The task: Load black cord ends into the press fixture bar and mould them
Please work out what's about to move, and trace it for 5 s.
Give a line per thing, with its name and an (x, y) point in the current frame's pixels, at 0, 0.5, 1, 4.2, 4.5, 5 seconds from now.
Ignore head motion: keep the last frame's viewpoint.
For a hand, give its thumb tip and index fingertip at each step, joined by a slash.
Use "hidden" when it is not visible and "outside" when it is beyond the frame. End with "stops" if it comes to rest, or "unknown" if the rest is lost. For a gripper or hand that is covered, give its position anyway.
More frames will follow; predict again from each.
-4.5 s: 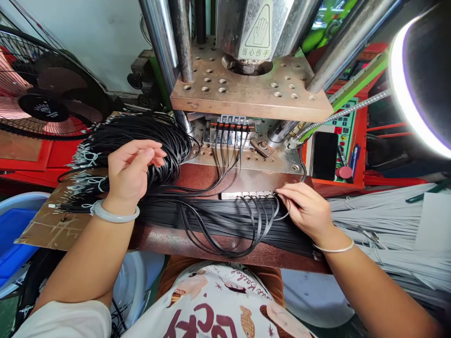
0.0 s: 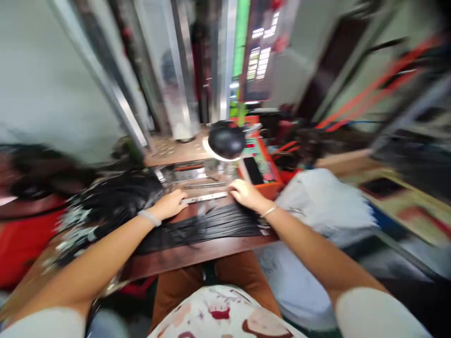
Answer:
slotted metal fixture bar: (207, 197) (189, 176) (189, 177) hidden hidden hidden
small bunch of black cords: (201, 216) (186, 210) (187, 209) (182, 205) stops
left hand: (186, 205)/(187, 201) (172, 173)/(177, 171) (176, 175)/(184, 169) (153, 270)/(151, 263) (153, 269)/(159, 262) (101, 250)/(107, 238)

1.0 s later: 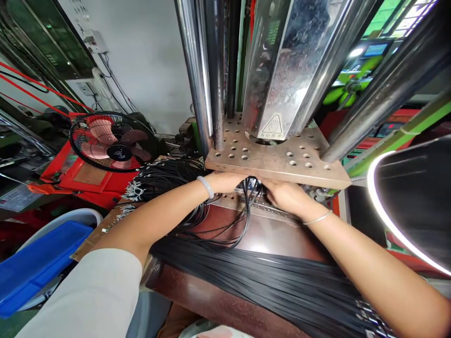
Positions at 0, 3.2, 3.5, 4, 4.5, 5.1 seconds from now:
slotted metal fixture bar: (271, 208) (271, 208) (271, 208) (271, 208) (271, 208) (273, 220)
left hand: (237, 177)/(249, 172) (184, 270)/(183, 259) (183, 274)/(190, 267) (145, 239)/(153, 226) (134, 212)/(141, 200) (281, 311)/(287, 271)
right hand: (272, 187)/(261, 177) (322, 334)/(310, 308) unknown

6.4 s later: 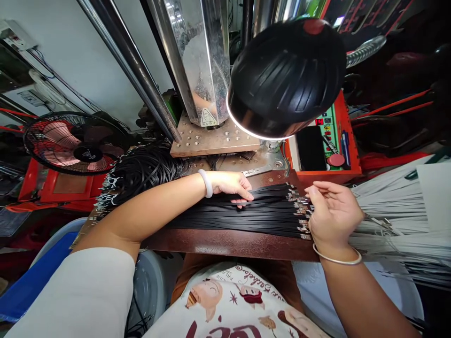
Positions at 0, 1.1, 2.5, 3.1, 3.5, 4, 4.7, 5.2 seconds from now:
slotted metal fixture bar: (255, 171) (231, 198) hidden (249, 198) stops
small bunch of black cords: (257, 194) (213, 185) (229, 219) (228, 217) (231, 223) (225, 218) stops
left hand: (258, 204)/(243, 201) (232, 168)/(236, 169) (229, 193)/(235, 195) (231, 195)/(235, 195) (232, 199)/(235, 200) (224, 192)/(224, 195) stops
right hand: (311, 189)/(315, 183) (246, 194)/(244, 190) (240, 196)/(236, 200) (258, 198)/(253, 195) unknown

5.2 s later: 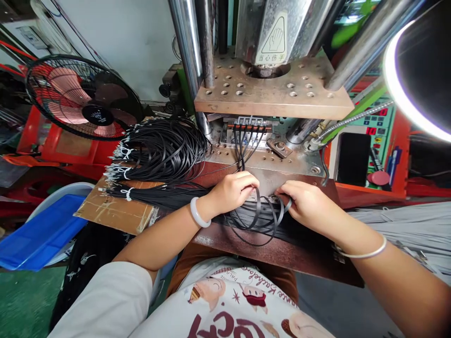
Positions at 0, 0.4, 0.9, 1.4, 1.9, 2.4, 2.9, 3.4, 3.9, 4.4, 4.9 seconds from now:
slotted metal fixture bar: (264, 199) (264, 199) (255, 188) (274, 191) stops
left hand: (253, 188)/(258, 191) (250, 186)/(256, 191) (253, 180)/(256, 184) (255, 188)/(256, 193) (246, 174)/(250, 157) (240, 172)/(244, 155) stops
right hand: (283, 196)/(278, 201) (275, 200)/(269, 197) (266, 192)/(260, 194) (301, 193)/(296, 190) (322, 204)/(319, 208) (295, 192)/(292, 195) (294, 193)/(288, 196) (329, 209)/(327, 211) (332, 204)/(326, 204) (327, 199)/(325, 201) (310, 189)/(305, 186)

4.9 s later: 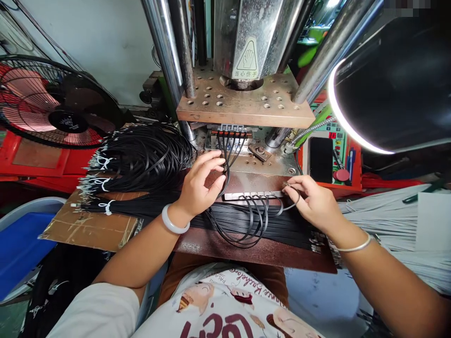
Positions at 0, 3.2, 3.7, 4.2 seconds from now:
slotted metal fixture bar: (233, 133) (256, 164) (253, 165) (249, 165)
small bunch of black cords: (229, 160) (219, 179) (261, 155) (131, 158)
left hand: (223, 176)/(227, 162) (257, 133)/(247, 145) (270, 171)/(265, 175) (88, 114)/(69, 121)
right hand: (287, 189)/(284, 186) (270, 155)/(269, 152) (274, 177)/(273, 180) (275, 198)/(277, 195)

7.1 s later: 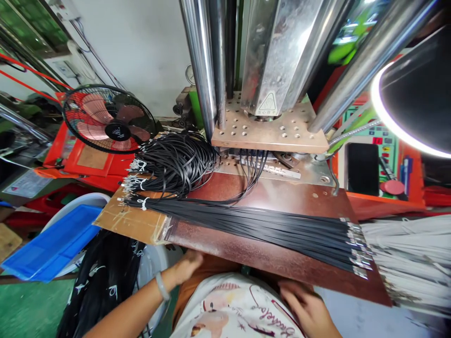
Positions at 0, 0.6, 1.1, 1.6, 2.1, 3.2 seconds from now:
slotted metal fixture bar: (279, 170) (280, 174) (304, 185) stops
small bunch of black cords: hidden hidden (305, 215) (315, 213) (264, 209) (277, 225)
right hand: (293, 292)/(291, 291) (299, 182)/(298, 179) (384, 223)/(400, 217) (346, 222)/(350, 205) unknown

